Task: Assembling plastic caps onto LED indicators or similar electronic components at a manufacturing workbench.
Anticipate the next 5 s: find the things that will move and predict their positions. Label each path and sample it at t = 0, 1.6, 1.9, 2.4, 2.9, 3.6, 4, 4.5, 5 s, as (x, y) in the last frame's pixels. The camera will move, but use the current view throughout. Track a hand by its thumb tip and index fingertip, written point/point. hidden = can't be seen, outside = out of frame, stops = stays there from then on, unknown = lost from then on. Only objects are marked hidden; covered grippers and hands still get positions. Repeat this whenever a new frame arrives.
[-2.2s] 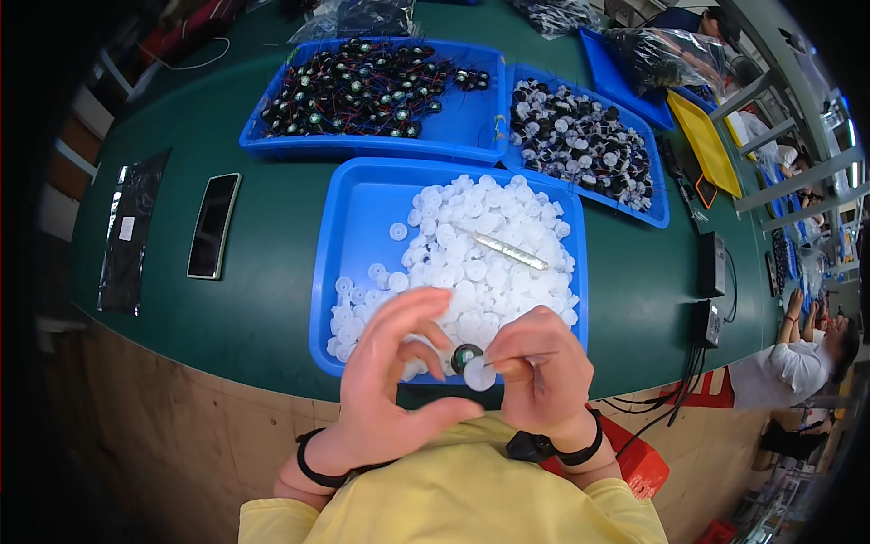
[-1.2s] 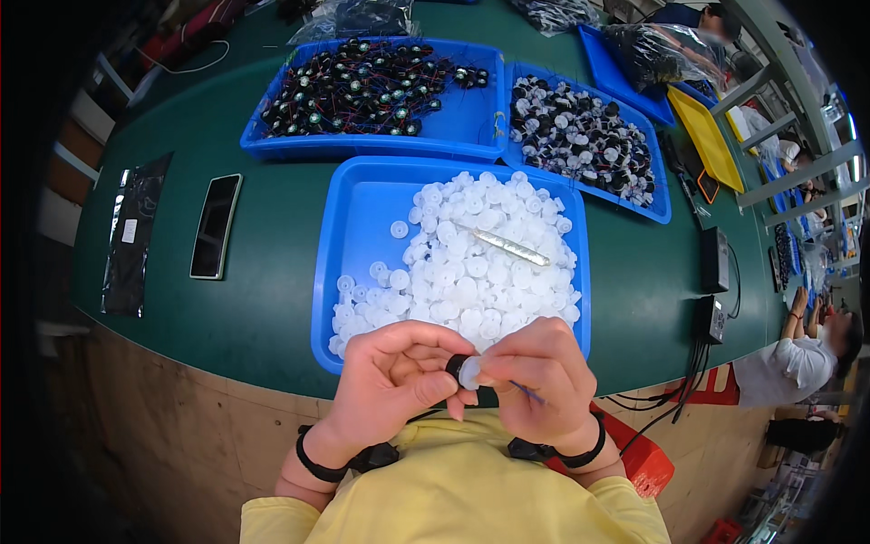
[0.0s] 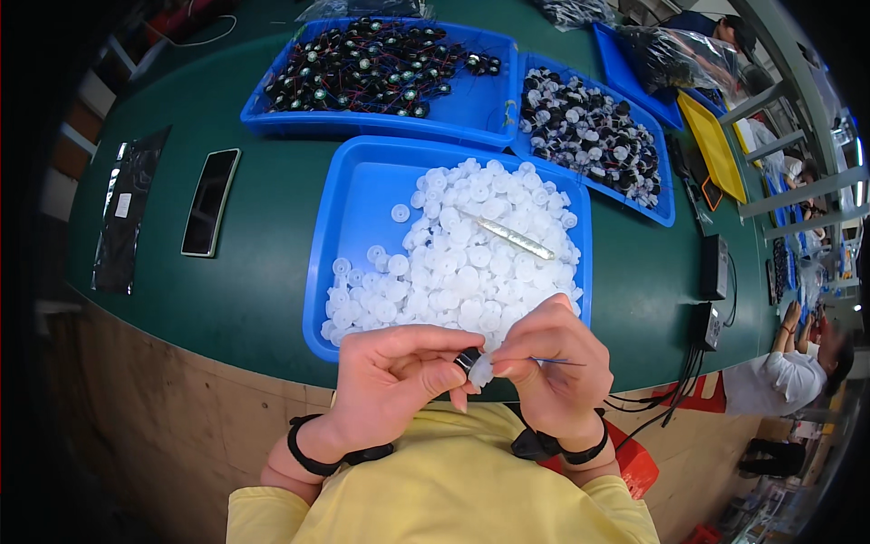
black LED indicator with red and blue wires: (466, 360) (457, 379) (464, 374) (480, 365) (480, 344) (471, 394) (495, 378) (616, 233) hidden
translucent white plastic cap: (481, 370) (467, 388) (473, 385) (493, 374) (492, 354) (477, 407) (500, 391) (618, 244) hidden
left hand: (458, 371)/(475, 337) (453, 391)/(456, 316) (453, 388)/(441, 320) (460, 386)/(431, 349) (429, 371)/(412, 324) (454, 404)/(472, 309) (477, 398)/(491, 328) (419, 296)/(425, 261) (401, 237)/(397, 219)
right hand: (483, 371)/(497, 352) (453, 413)/(447, 356) (456, 403)/(456, 353) (506, 387)/(461, 333) (519, 372)/(460, 311) (470, 419)/(467, 369) (462, 384)/(485, 354) (606, 243)/(610, 225) (609, 106)/(612, 79)

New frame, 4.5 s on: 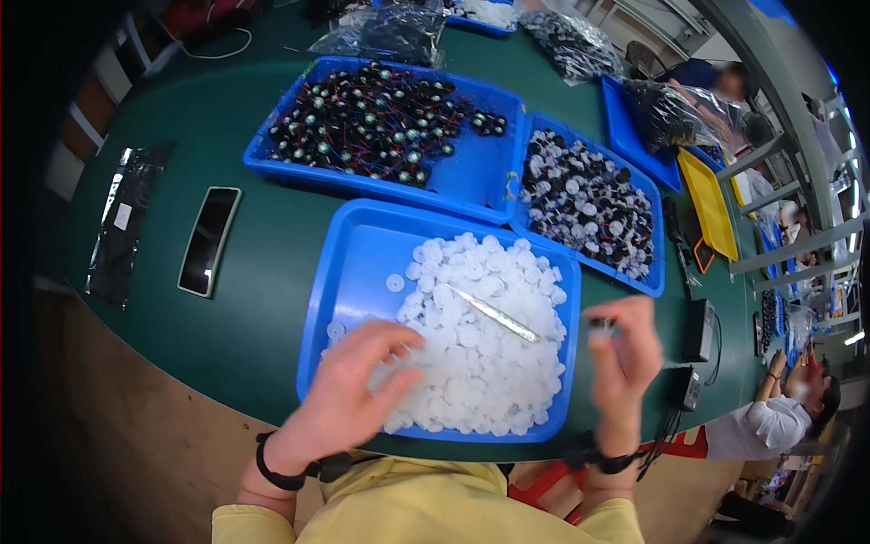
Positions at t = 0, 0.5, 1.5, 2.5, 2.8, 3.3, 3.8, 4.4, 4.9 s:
black LED indicator with red and blue wires: hidden hidden (464, 291) (461, 438) (454, 452) (441, 449) (474, 430) (459, 486) (453, 477)
translucent white plastic cap: hidden hidden hidden hidden hidden hidden (397, 394) (418, 469) (420, 471)
left hand: (408, 374)/(415, 344) (393, 302)/(390, 285) (409, 376)/(416, 392) (439, 432)/(430, 411) (441, 450)/(432, 436) (428, 443)/(415, 439) (388, 403)/(412, 364) (409, 469)/(429, 448) (409, 479)/(436, 445)
right hand: (590, 332)/(595, 316) (609, 182)/(615, 155) (474, 322)/(471, 289) (467, 435)/(439, 422) (464, 445)/(439, 417) (449, 452)/(456, 437) (486, 431)/(488, 428) (479, 484)/(480, 482) (474, 476)/(477, 473)

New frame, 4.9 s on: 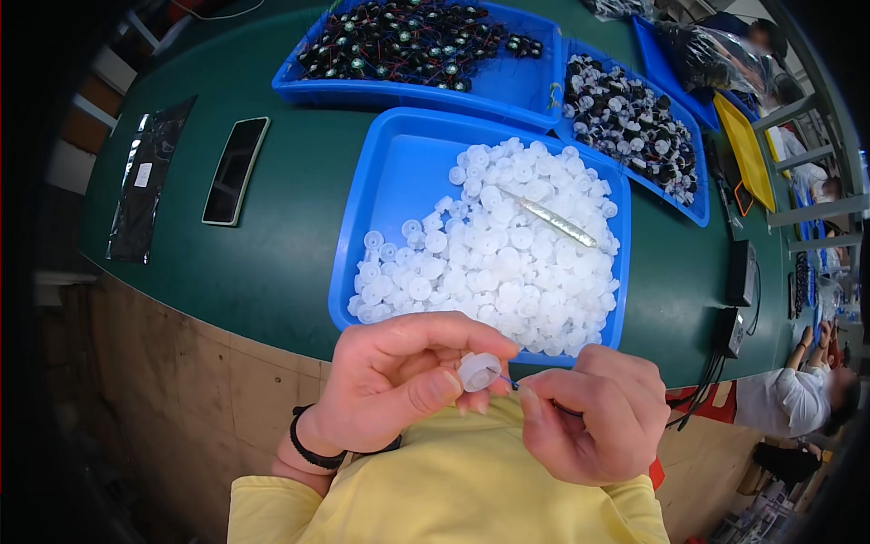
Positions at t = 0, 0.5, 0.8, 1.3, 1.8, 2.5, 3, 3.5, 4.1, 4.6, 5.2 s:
black LED indicator with red and blue wires: (514, 385) (505, 374) (503, 376) (575, 250) (533, 245) (568, 462) (546, 485) (532, 491) (558, 220) (508, 319) (495, 374)
translucent white plastic cap: (478, 371) (473, 361) (475, 355) (415, 288) (405, 282) (422, 352) (450, 360) (459, 397) (399, 293) (452, 318) (434, 353)
metal tweezers: (552, 219) (552, 219) (552, 219) (552, 219) (535, 207) (509, 374) (505, 395) (488, 408) (544, 177) stops
left hand: (467, 376)/(496, 341) (457, 364)/(493, 333) (453, 357)/(492, 334) (393, 284)/(432, 265) (388, 272)/(432, 265) (378, 354)/(447, 329) (443, 377)/(451, 349) (459, 419)/(462, 385) (389, 292)/(413, 275) (429, 318)/(466, 297) (392, 354)/(454, 318)
right hand: (537, 385)/(545, 376) (534, 379)/(543, 371) (533, 381)/(536, 365) (570, 224)/(574, 213) (555, 220)/(561, 221) (547, 381)/(541, 363) (578, 433)/(535, 392) (555, 432)/(521, 397) (559, 235)/(574, 195) (527, 334)/(519, 322) (504, 389)/(505, 356)

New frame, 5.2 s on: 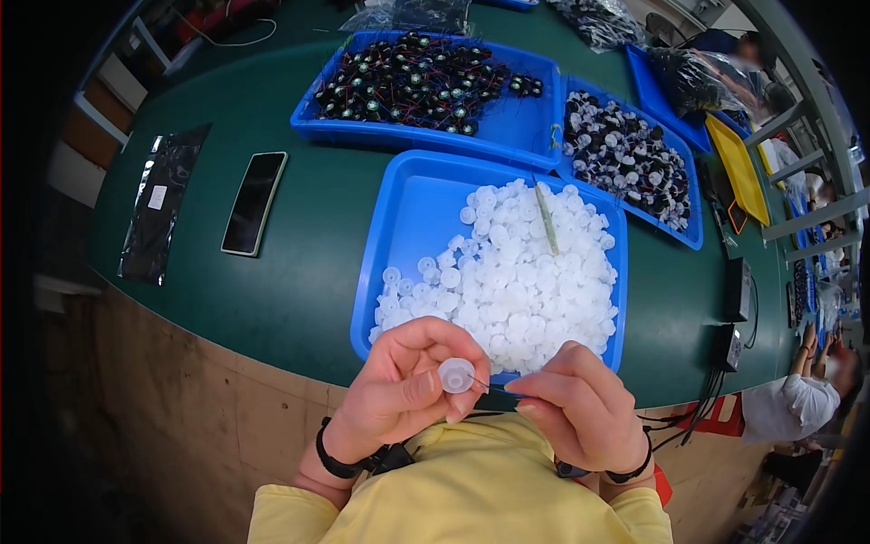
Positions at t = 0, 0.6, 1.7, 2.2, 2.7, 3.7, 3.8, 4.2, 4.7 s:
black LED indicator with red and blue wires: (508, 393) (509, 397) (491, 385) (500, 377) (492, 374) (488, 361) stops
translucent white plastic cap: (457, 375) (465, 379) (475, 380) (473, 372) (468, 365) (469, 355) (476, 360) (473, 356) (481, 360)
left hand: (421, 377)/(472, 346) (437, 388)/(481, 347) (455, 391)/(485, 354) (465, 383)/(479, 352) (446, 369)/(475, 344) (455, 361)/(476, 337) (459, 363)/(480, 340) (455, 359)/(480, 339) (468, 368)/(484, 343)
right hand: (516, 406)/(517, 377) (534, 400)/(535, 388) (524, 387)/(519, 374) (513, 385)/(516, 363) (520, 385)/(512, 357) (512, 374)/(511, 353) (512, 374)/(513, 352) (508, 374)/(509, 354) (505, 372)/(510, 357)

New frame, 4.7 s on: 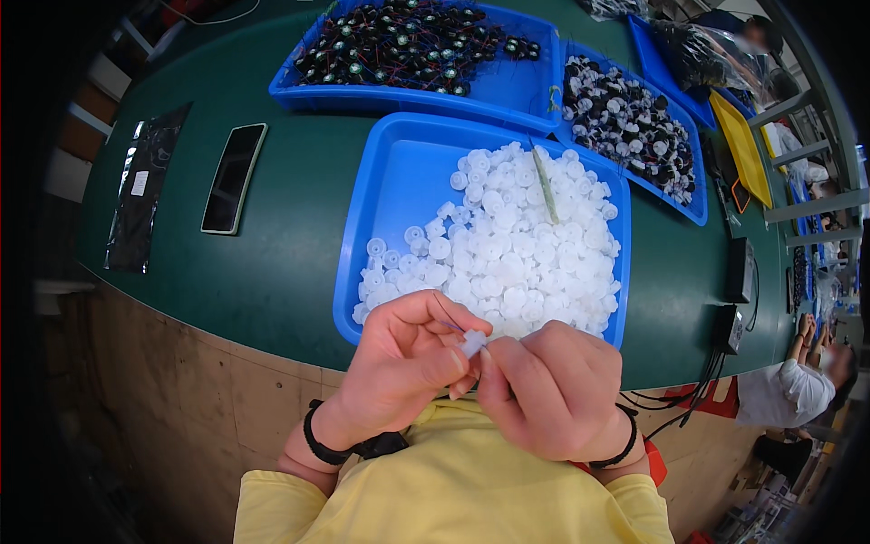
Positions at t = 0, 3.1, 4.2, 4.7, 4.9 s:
black LED indicator with red and blue wires: (483, 345) (505, 368) (514, 394) (504, 391) (515, 401)
translucent white plastic cap: (473, 343) (519, 376) (523, 405) (507, 399) (518, 413)
left hand: (458, 352)/(477, 323) (500, 388)/(514, 341) (499, 402)/(465, 362) (487, 397)/(501, 318) (500, 412)/(521, 331)
right hand: (500, 356)/(505, 340) (523, 363)/(544, 359) (509, 396)/(492, 373) (496, 404)/(496, 360) (509, 416)/(512, 369)

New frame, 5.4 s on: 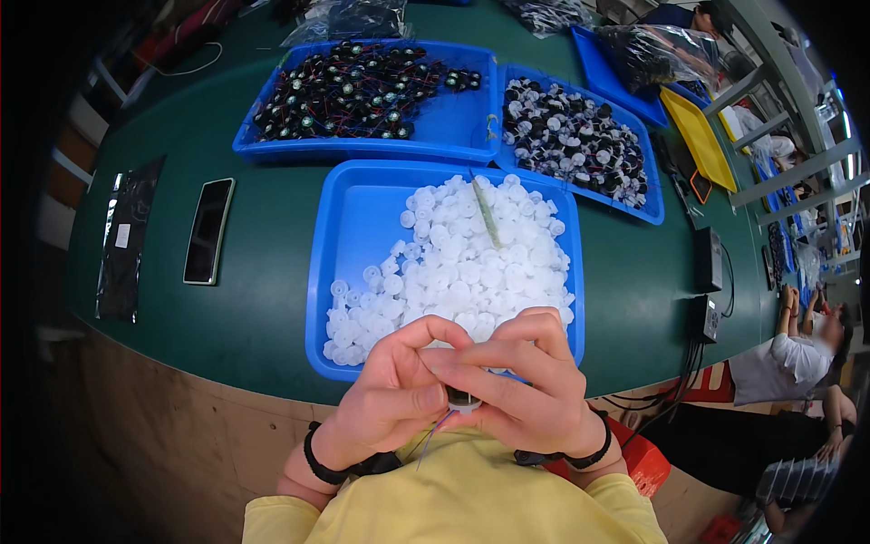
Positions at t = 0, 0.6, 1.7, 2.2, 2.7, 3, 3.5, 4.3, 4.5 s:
black LED indicator with red and blue wires: (461, 396) (457, 378) hidden hidden hidden hidden hidden hidden hidden
translucent white plastic cap: (464, 407) (458, 387) hidden hidden hidden hidden hidden hidden hidden
left hand: (441, 397)/(463, 342) (444, 375)/(457, 336) (322, 319)/(308, 289) (320, 309)/(311, 285) (317, 305)/(310, 277) (329, 302)/(322, 277) (325, 303)/(318, 278) (351, 155)/(353, 151) (383, 136)/(374, 123)
right hand: (462, 416)/(453, 366) (460, 384)/(456, 353) (536, 141)/(549, 129) unknown

